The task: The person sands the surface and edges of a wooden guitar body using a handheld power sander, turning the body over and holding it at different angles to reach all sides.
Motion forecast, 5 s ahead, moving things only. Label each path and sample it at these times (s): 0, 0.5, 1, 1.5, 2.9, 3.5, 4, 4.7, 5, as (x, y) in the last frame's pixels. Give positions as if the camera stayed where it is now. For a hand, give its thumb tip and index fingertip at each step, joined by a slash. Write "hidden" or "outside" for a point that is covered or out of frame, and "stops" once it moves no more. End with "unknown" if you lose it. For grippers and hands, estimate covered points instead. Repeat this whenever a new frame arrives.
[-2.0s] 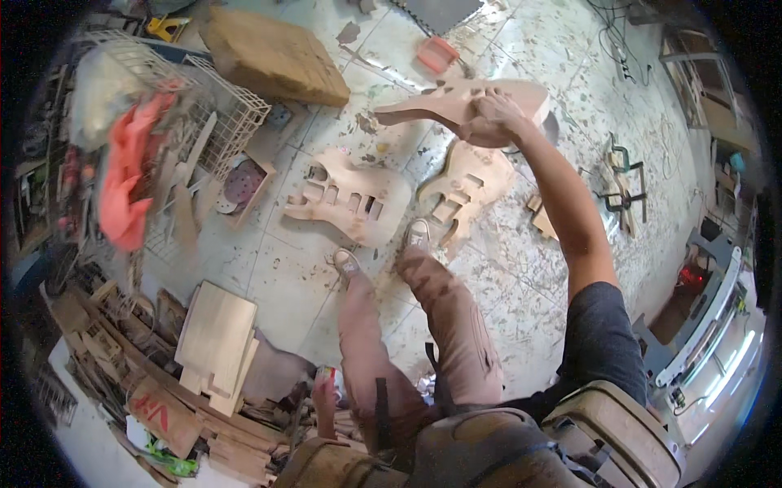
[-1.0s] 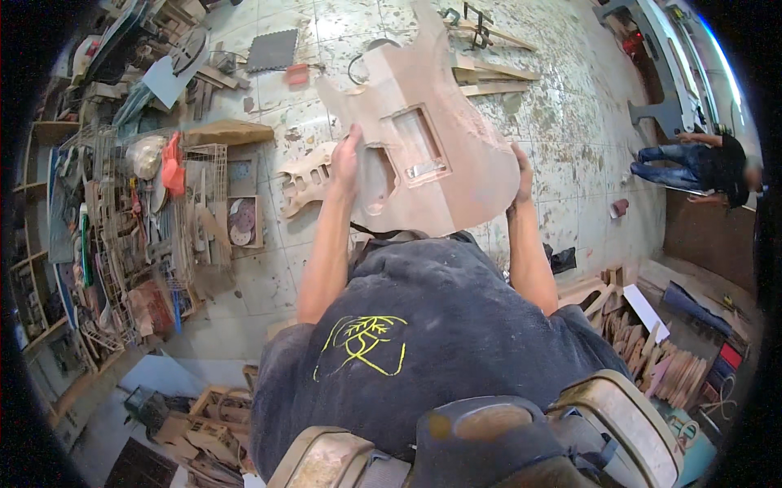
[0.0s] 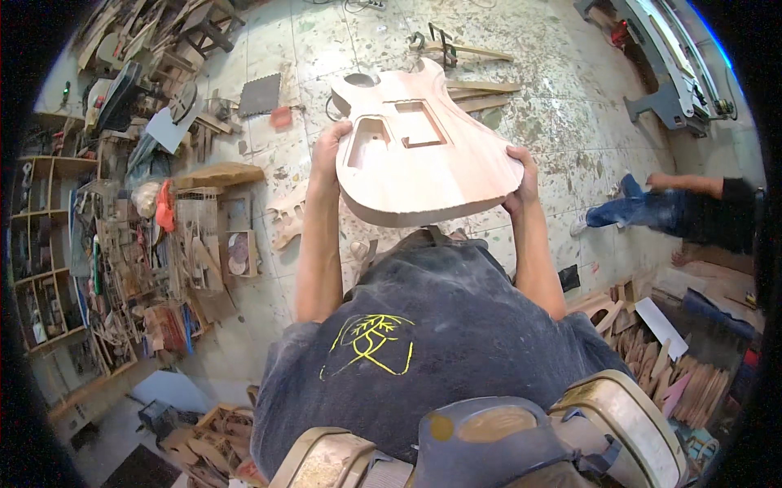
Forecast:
wooden guitar body: (423, 146) (428, 141) (426, 149) (420, 133) (421, 142) (407, 151) (384, 155) (357, 169) (350, 129)
left hand: (348, 126)/(365, 125) (351, 121)/(371, 120) (338, 121)/(369, 118) (329, 118)/(365, 111) (392, 142)/(375, 86) (368, 116)/(353, 89) (323, 116)/(323, 102) (296, 148)/(313, 144) (291, 127)/(305, 118)
right hand: (511, 148)/(482, 137) (517, 136)/(484, 127) (530, 145)/(499, 137) (529, 137)/(505, 119) (489, 153)/(460, 141) (470, 162)/(447, 154) (455, 161)/(437, 162) (424, 163)/(416, 164) (406, 107)/(400, 107)

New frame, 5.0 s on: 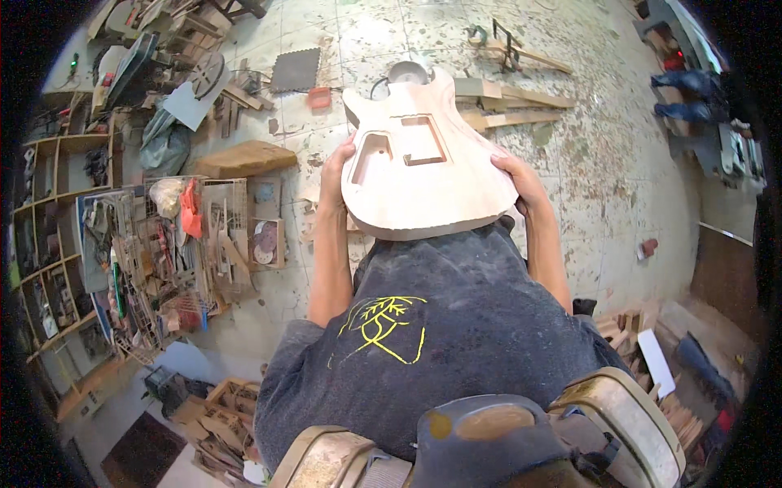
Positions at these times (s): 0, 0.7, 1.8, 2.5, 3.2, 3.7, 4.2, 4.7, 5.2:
wooden guitar body: (422, 165) (341, 31) outside outside outside outside outside hidden hidden
left hand: (351, 149)/(365, 136) (355, 45)/(393, 37) outside outside unknown
right hand: (491, 157)/(479, 146) (426, 72)/(387, 24) outside outside outside outside outside outside outside

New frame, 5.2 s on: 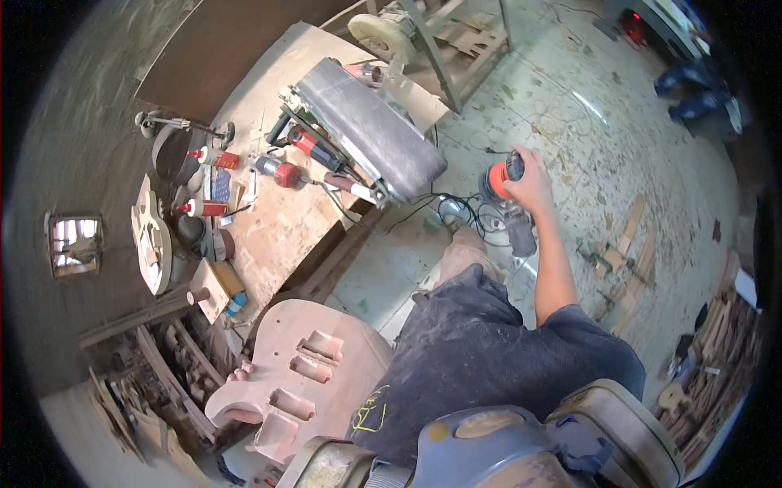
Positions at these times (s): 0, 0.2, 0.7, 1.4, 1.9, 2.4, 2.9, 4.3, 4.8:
wooden guitar body: (312, 372) (319, 348) (333, 355) (332, 368) (416, 358) (455, 297) (451, 278) (385, 335) (342, 281)
orange and black orbital sander: (503, 183) (477, 77) (389, 64) (552, 179) (573, 234) (539, 230) (543, 229) hidden hidden
left hand: (228, 416)/(226, 370) (230, 413)/(225, 361) (240, 450)/(232, 389) (229, 403)/(243, 357) (275, 379)/(315, 324) (364, 336)/(391, 290) (366, 297)/(394, 267) (331, 392)/(329, 349) (316, 308)/(325, 305)
right hand: (507, 180)/(510, 146) (481, 82)/(484, 50) (373, 38)/(369, 9) (555, 172)/(568, 143) (571, 228)/(584, 211) (535, 230)/(546, 213) (538, 230)/(549, 215) (405, 247)/(397, 249) (350, 223)/(351, 222)

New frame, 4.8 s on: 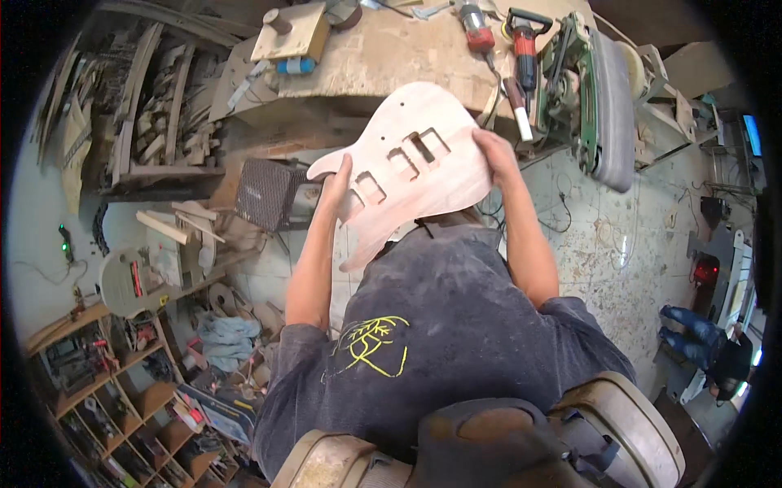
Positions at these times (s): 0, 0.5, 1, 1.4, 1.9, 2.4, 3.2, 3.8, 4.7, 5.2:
wooden guitar body: (406, 162) (385, 110) (390, 95) (391, 76) (393, 75) (395, 72) (403, 83) (387, 75) (387, 75) (400, 77)
red rotary sander with yellow pad: (524, 49) (524, 49) (524, 49) (524, 49) (523, 45) (525, 50) (497, 160) (467, 219) (454, 189) (414, 158)
left hand: (349, 157)/(352, 163) (331, 110)/(342, 129) (339, 100)/(345, 122) (350, 140)/(331, 142) (363, 163)/(351, 129) (357, 156)/(352, 118) (356, 137)/(369, 104) (379, 135)/(386, 115) (419, 262)/(429, 247) (385, 85)/(382, 66)
right hand: (473, 132)/(468, 133) (470, 100)/(466, 103) (488, 155)/(485, 157) (506, 82)/(507, 86) (514, 60)/(536, 61) (514, 70)/(539, 68) (487, 171)/(506, 170) (498, 235)/(490, 212) (458, 190)/(466, 186) (412, 185)/(437, 179)

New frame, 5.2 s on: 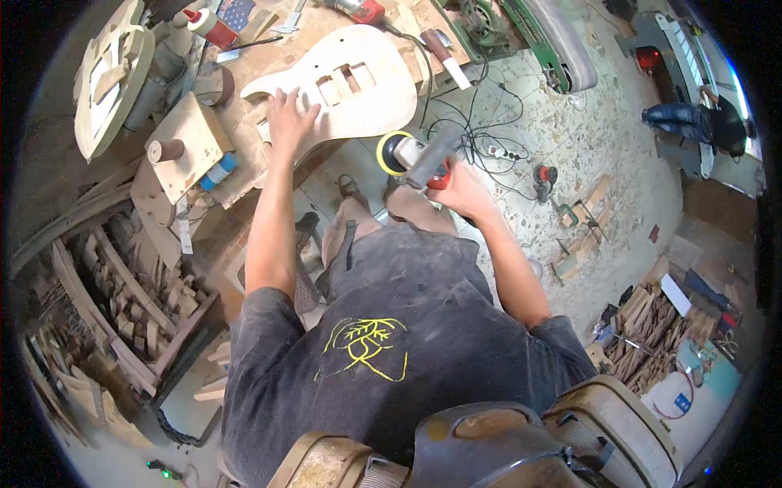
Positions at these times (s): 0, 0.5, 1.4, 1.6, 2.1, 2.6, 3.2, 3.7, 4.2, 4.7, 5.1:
red rotary sander with yellow pad: (430, 168) (443, 103) (442, 93) (448, 77) (426, 123) (431, 133) (450, 101) (455, 106) (439, 145) (451, 128) (462, 117)
left hand: (319, 105)/(299, 90) (336, 106)/(301, 78) unknown
right hand: (431, 187)/(443, 164) (449, 122)/(457, 100) (450, 114)/(457, 92) (451, 100)/(461, 79) (434, 141)/(440, 118) (440, 147)/(445, 128) (455, 120)/(463, 104) (454, 123)/(461, 110) (442, 157)/(449, 139) (455, 144)/(460, 130) (462, 136)/(469, 122)

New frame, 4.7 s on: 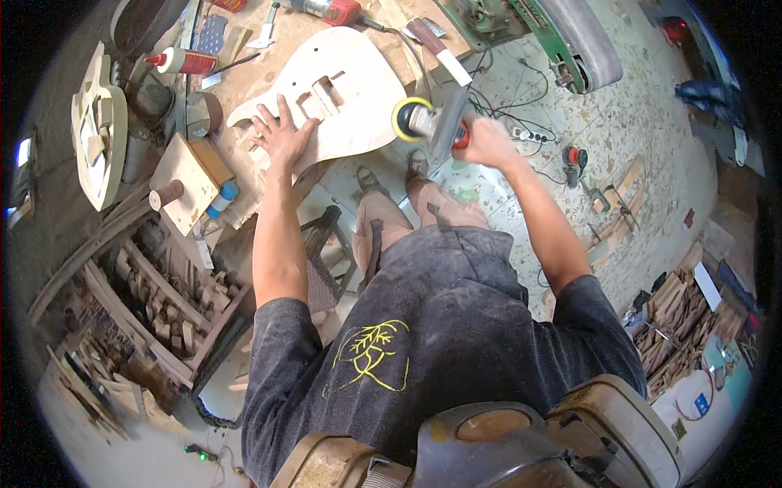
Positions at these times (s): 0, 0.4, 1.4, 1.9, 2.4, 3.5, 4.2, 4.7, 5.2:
red rotary sander with yellow pad: (448, 129) (461, 114) (452, 145) (455, 117) (439, 123) (418, 115) (406, 105) (413, 159) (430, 113)
right hand: (455, 147)/(460, 128) (463, 136)/(471, 117) (453, 160)/(461, 140) (457, 138)/(465, 117) (441, 143)/(452, 125) (431, 136)/(440, 115) (421, 130)/(429, 102) (424, 165)/(431, 147) (436, 131)/(447, 118)

